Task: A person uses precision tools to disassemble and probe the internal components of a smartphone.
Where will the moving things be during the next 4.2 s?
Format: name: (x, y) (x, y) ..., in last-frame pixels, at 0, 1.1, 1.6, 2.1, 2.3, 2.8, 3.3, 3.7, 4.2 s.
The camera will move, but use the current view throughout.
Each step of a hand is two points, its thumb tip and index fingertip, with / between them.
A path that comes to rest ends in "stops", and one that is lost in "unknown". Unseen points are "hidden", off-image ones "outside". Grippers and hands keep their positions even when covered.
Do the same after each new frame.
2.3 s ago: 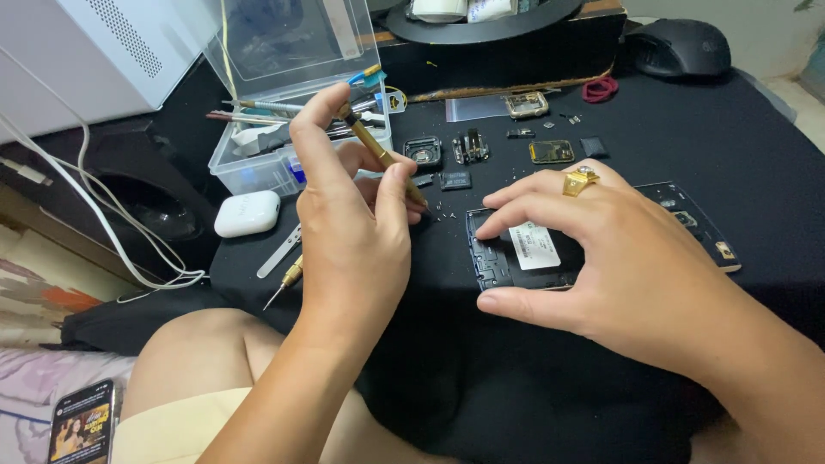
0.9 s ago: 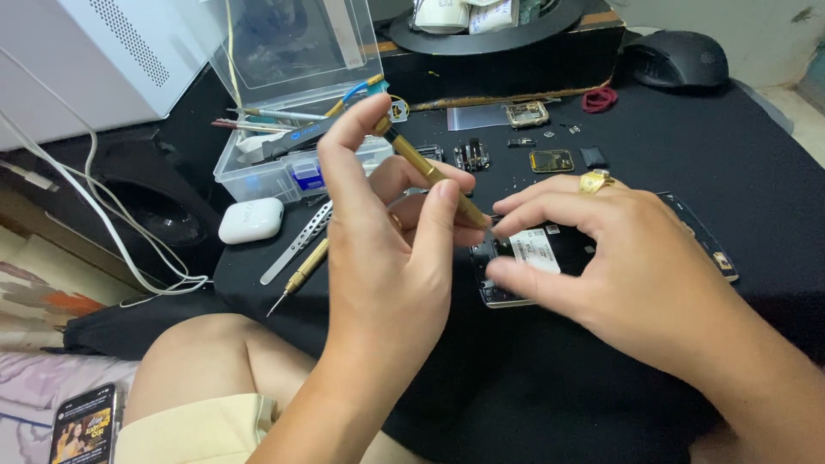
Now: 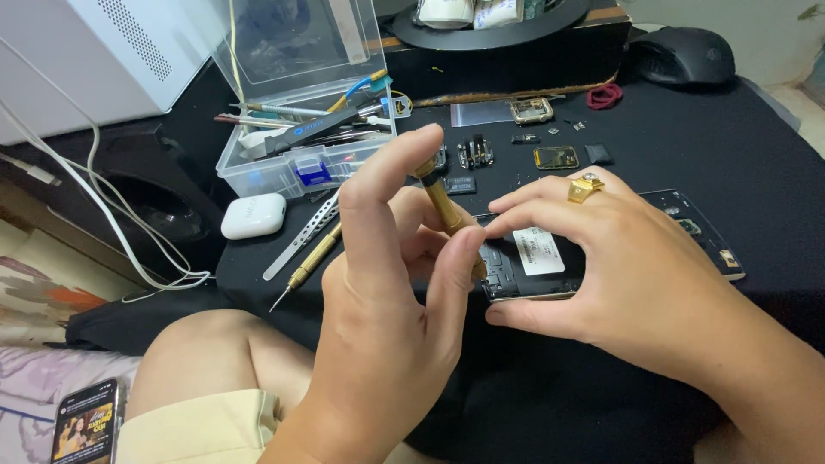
brass screwdriver with black collar: (452, 222) (486, 219) (500, 220) (486, 225) (492, 225) (499, 217) (500, 225) (399, 157) (398, 152)
left hand: (468, 232)/(417, 128) (495, 227)/(498, 134) (515, 241)/(515, 137) (515, 235)/(491, 134) (523, 248)/(500, 135) (493, 247)/(512, 123) (514, 274)/(517, 138) (427, 180)/(345, 74) (414, 165)/(351, 84)
right hand: (498, 321)/(492, 248) (495, 318)/(495, 239) (489, 318)/(501, 243) (488, 316)/(498, 231) (488, 313)/(500, 239) (494, 315)/(498, 233) (496, 311)/(501, 249) stops

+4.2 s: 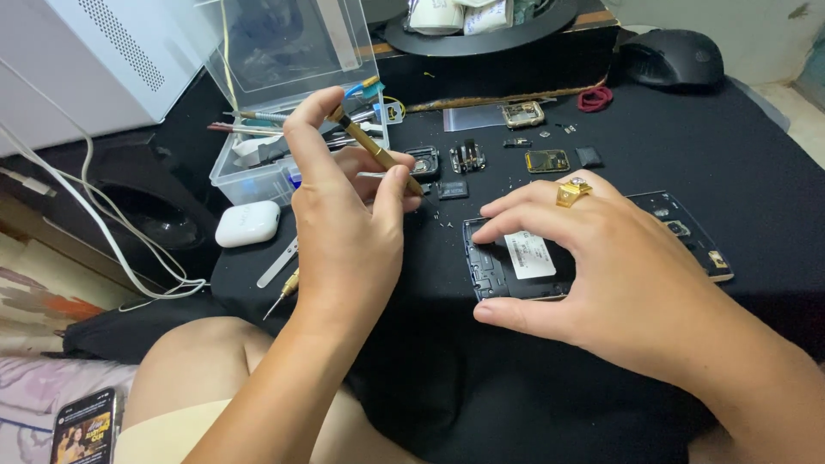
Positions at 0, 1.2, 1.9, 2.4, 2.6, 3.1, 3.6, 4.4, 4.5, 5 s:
brass screwdriver with black collar: (383, 160) (369, 158) (362, 157) (405, 165) (420, 168) (428, 174) (425, 172) (439, 170) (440, 169) (457, 165)
opened black smartphone: (596, 250) (606, 294) (616, 252) (608, 254) (608, 254) (608, 254) (608, 254) (603, 257) stops
left hand: (400, 172)/(335, 94) (386, 170)/(309, 98) (382, 171)/(301, 100) (416, 173)/(342, 109) (427, 180)/(362, 108) (434, 185)/(371, 109) (436, 180)/(365, 105) (457, 185)/(404, 87) (458, 185)/(411, 84) (472, 190)/(441, 78)
right hand: (486, 316)/(483, 254) (579, 188)/(560, 158) (701, 207)/(671, 194) (497, 233)/(514, 193) (497, 239)/(515, 216) (501, 234)/(512, 228) (499, 280)/(516, 226) (500, 344)/(505, 243) stops

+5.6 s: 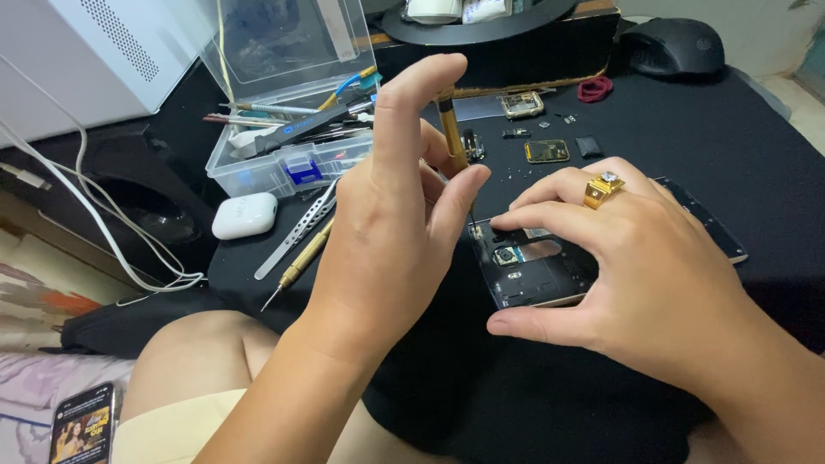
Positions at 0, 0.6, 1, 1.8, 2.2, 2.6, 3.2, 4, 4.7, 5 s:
brass screwdriver with black collar: (456, 152) (465, 152) (465, 148) (422, 143) (389, 151) (388, 155) (454, 175) (457, 177) (435, 153) (445, 156)
left hand: (477, 176)/(444, 56) (466, 160)/(465, 65) (467, 162)/(464, 60) (437, 162)/(385, 49) (402, 159)/(332, 75) (404, 166)/(339, 83) (455, 179)/(392, 107) (463, 183)/(396, 106) (450, 159)/(385, 70) (458, 163)/(398, 70)
right hand: (498, 332)/(501, 234) (498, 329)/(496, 242) (499, 326)/(492, 242) (502, 323)/(485, 240) (503, 324)/(484, 242) (503, 326)/(486, 241) (525, 249)/(536, 242) (533, 248)/(542, 247) (509, 275)/(528, 222) (508, 275)/(527, 223)

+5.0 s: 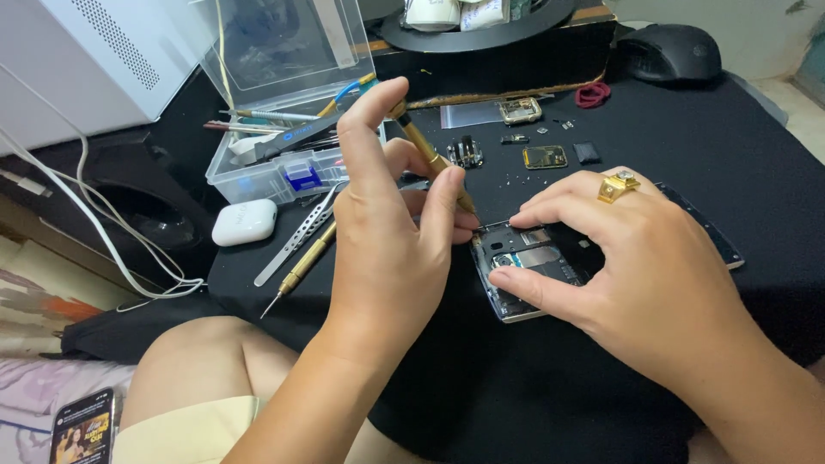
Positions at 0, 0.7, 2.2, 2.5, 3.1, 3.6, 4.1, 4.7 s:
brass screwdriver with black collar: (440, 166) (485, 157) (486, 153) (379, 141) (393, 159) (453, 176) stops
left hand: (452, 173)/(393, 83) (478, 162)/(491, 66) (491, 173)/(483, 57) (397, 145)/(326, 67) (412, 163)/(345, 87) (458, 176)/(395, 109) stops
right hand: (503, 283)/(521, 231) (497, 283)/(512, 235) (503, 279)/(509, 237) (500, 277)/(492, 238) (505, 272)/(504, 237) (529, 246)/(531, 231) (532, 241)/(537, 239) (534, 242)/(537, 237)

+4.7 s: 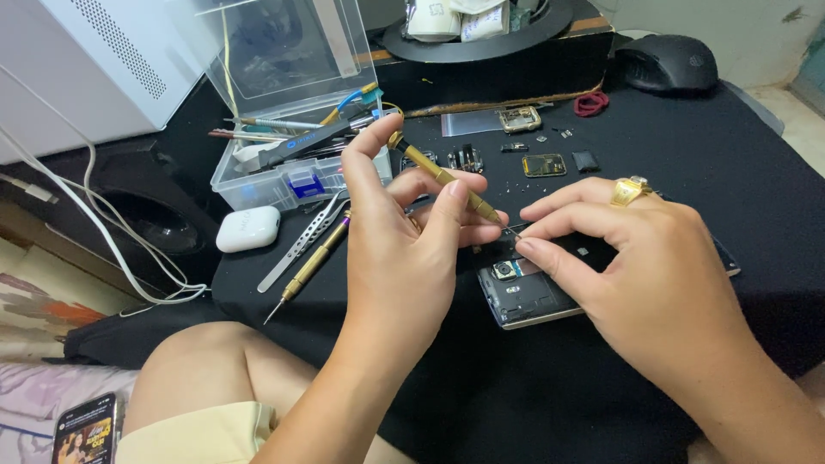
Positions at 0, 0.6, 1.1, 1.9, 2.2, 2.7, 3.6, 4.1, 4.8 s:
brass screwdriver with black collar: (452, 184) (490, 161) (506, 165) (552, 159) (558, 159) (555, 160) (490, 172) (490, 173) (422, 185)
left hand: (459, 187)/(396, 118) (503, 163)/(446, 77) (518, 170)/(470, 76) (554, 154)/(572, 75) (561, 139)/(582, 70) (563, 138)/(580, 71) (504, 174)/(432, 104) (504, 172)/(431, 103) (439, 190)/(363, 107)
right hand: (531, 250)/(533, 244) (571, 243)/(573, 239) (571, 242)/(573, 232) (573, 247)/(572, 233) (572, 247)/(569, 235) (572, 248)/(568, 232) (560, 240)/(572, 236) (558, 242)/(572, 238) (515, 334)/(509, 235)

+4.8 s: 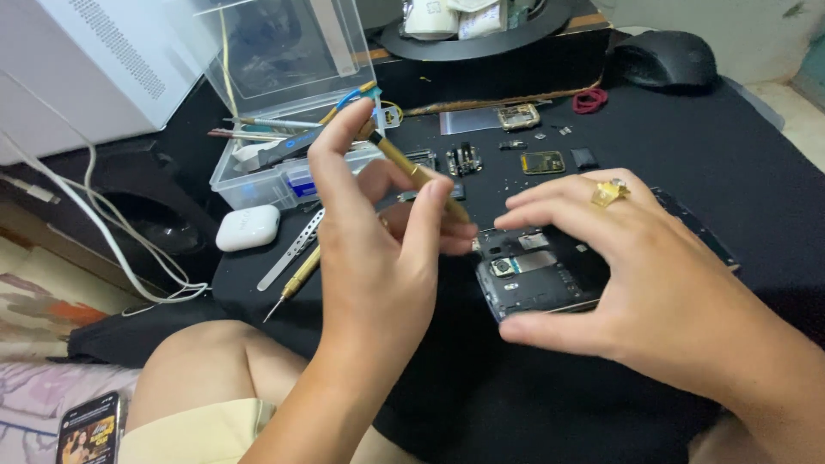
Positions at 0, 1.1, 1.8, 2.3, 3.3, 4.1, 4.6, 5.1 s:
brass screwdriver with black collar: (424, 182) (484, 235) (490, 231) (491, 232) (377, 160) (437, 184) (458, 191) (458, 190)
left hand: (441, 187)/(364, 103) (489, 257)/(471, 138) (498, 251)/(500, 144) (503, 256)/(502, 141) (392, 169)/(332, 92) (440, 180)/(375, 128) (461, 188)/(398, 130) (467, 188)/(399, 129)
right hand: (517, 332)/(511, 232) (508, 334)/(507, 241) (499, 326)/(507, 238) (507, 307)/(509, 243) (505, 302)/(506, 243) (529, 261)/(529, 230) (535, 253)/(544, 245) (537, 254)/(546, 246)

